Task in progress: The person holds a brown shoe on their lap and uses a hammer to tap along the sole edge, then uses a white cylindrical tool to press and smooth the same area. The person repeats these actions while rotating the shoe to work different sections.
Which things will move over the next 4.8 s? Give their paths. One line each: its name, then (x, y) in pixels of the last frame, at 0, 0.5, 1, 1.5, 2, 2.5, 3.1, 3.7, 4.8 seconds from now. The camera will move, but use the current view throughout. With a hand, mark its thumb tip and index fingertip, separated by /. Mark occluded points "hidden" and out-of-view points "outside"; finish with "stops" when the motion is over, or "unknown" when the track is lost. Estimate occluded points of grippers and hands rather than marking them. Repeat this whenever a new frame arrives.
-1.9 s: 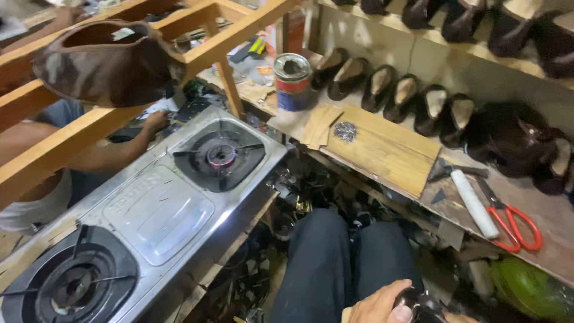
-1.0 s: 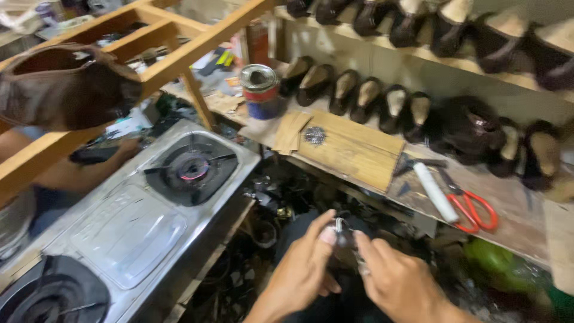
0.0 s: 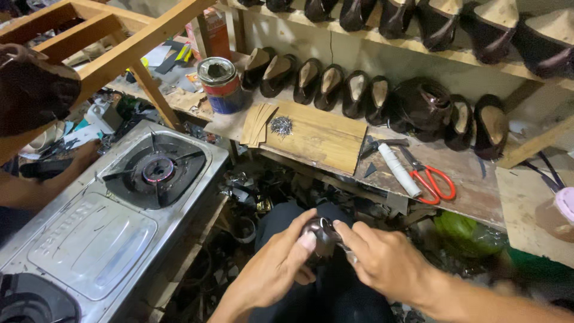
brown shoe on a last: (319, 240) (318, 248) (317, 240) (328, 250) (318, 249) (315, 253) (317, 260) (313, 264) (316, 269)
lasting pliers with cloth-wrapped handles: (344, 249) (351, 265) (336, 253) (360, 267) (337, 271) (327, 276) (324, 286) (321, 298) (325, 308)
left hand: (310, 241)/(315, 214) (320, 247)/(315, 223) (310, 231)/(315, 215) (329, 256)/(321, 229) (310, 248)/(309, 229) (302, 253)/(305, 237) (302, 268)/(301, 247) (300, 279)/(299, 257) (307, 287)/(309, 261)
right hand: (352, 255)/(335, 220) (355, 280)/(346, 275) (341, 259)/(331, 225) (370, 284)/(345, 247) (341, 285)/(328, 244) (326, 283)/(323, 246) (328, 297)/(324, 261) (324, 308)/(322, 272) (328, 315)/(326, 284)

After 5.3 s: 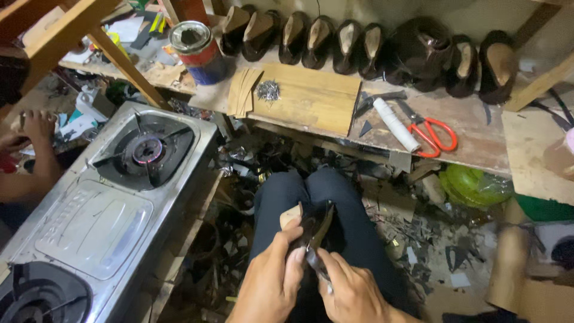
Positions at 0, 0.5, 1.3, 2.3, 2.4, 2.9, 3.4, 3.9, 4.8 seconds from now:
brown shoe on a last: (309, 233) (308, 234) (296, 229) (322, 237) (325, 237) stops
lasting pliers with cloth-wrapped handles: (320, 271) (333, 275) (331, 262) hidden hidden hidden hidden hidden hidden
hammer with white-wrapped handle: (392, 122) (392, 122) (392, 122) (388, 121) (387, 121) (387, 226) (436, 244) (412, 214) (463, 231)
left hand: (299, 252)/(297, 233) (303, 263)/(299, 240) (267, 241)/(272, 223) (320, 193)/(316, 192) (325, 192)/(324, 192) (330, 195)/(332, 198) (327, 197)/(330, 200) (312, 179)/(332, 195) (315, 182)/(333, 196)
right hand: (323, 280)/(321, 250) (338, 286)/(325, 264) (324, 267)/(325, 264) (383, 137)/(390, 119) (385, 132)/(388, 113) (381, 244)/(391, 228) (403, 258)/(396, 241) (404, 238)/(408, 217) (399, 240)/(390, 224)

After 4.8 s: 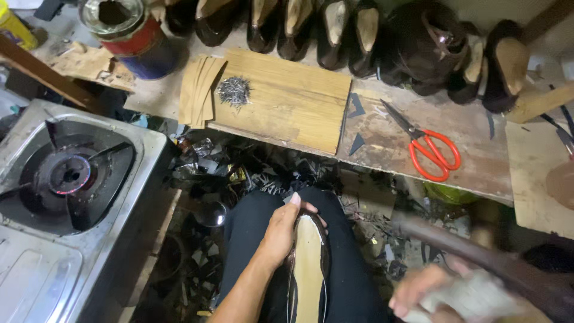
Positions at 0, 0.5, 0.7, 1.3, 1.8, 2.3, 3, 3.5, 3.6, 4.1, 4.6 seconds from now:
brown shoe on a last: (309, 267) (308, 264) (308, 267) (307, 266) (308, 269) (307, 266) (306, 267) (309, 255) (309, 252) (281, 263) (281, 263)
hammer with white-wrapped handle: (471, 287) (426, 260) (361, 235) (347, 238) (407, 266) (366, 253) (359, 260) (383, 141) (382, 134) (385, 149) (385, 149)
left hand: (294, 198)/(314, 212) (294, 195)/(314, 211) (292, 194)/(313, 211) (293, 194)/(314, 210) (293, 196)/(312, 210) (295, 192)/(311, 208) (294, 190)/(308, 204) (296, 186)/(312, 199) (296, 187)/(310, 198) (364, 311)/(380, 285) outside
right hand: (393, 282)/(381, 257) (375, 277)/(362, 256) (357, 262)/(359, 233) (362, 265)/(364, 246) (371, 269)/(375, 252) (379, 275)/(382, 260) (359, 275)/(364, 255) (385, 165)/(387, 137) (386, 155)/(387, 131) (321, 287)/(311, 274) (326, 313)/(315, 301)

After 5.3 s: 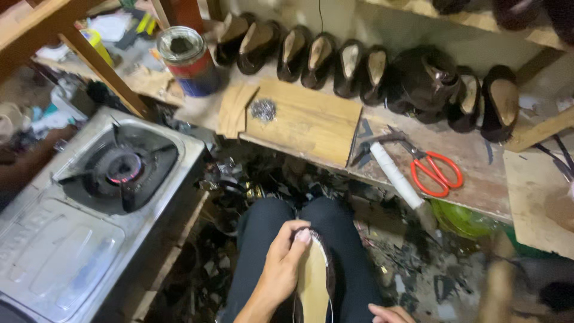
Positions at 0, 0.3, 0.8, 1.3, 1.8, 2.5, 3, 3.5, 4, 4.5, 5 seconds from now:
brown shoe on a last: (315, 278) (299, 265) (291, 268) (326, 309) (320, 304) (304, 304) (302, 294) (327, 299) (313, 295) (298, 278) (284, 278)
lasting pliers with cloth-wrapped handles: hidden hidden hidden hidden hidden hidden outside outside (368, 292) (331, 191) (319, 177)
left hand: (306, 236)/(310, 229) (262, 210)/(277, 197) (246, 220)/(275, 208) (296, 275)/(297, 240) outside/(314, 258) (315, 309)/(292, 243) (313, 282)/(288, 228) (342, 321)/(322, 244) (323, 287)/(299, 232) (310, 282)/(284, 228) (298, 288)/(267, 233)
right hand: (364, 290)/(361, 278) (329, 270)/(326, 258) (308, 285)/(306, 275) (342, 315)/(338, 275) (336, 315)/(329, 259) (337, 321)/(332, 275) outside outside (360, 301)/(360, 294) (335, 200)/(339, 205) (311, 186)/(315, 193)

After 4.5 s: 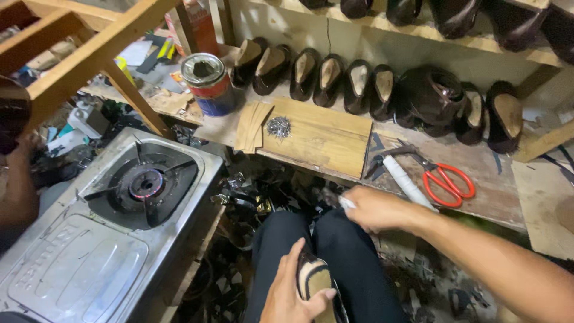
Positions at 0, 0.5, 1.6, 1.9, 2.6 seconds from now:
brown shoe on a last: (317, 289) (303, 289) outside outside outside
lasting pliers with cloth-wrapped handles: (344, 203) (334, 190) outside outside outside
left hand: (329, 294)/(300, 240) (318, 299)/(285, 245) outside outside outside
right hand: (349, 212)/(352, 216) (326, 199)/(330, 205) outside outside outside

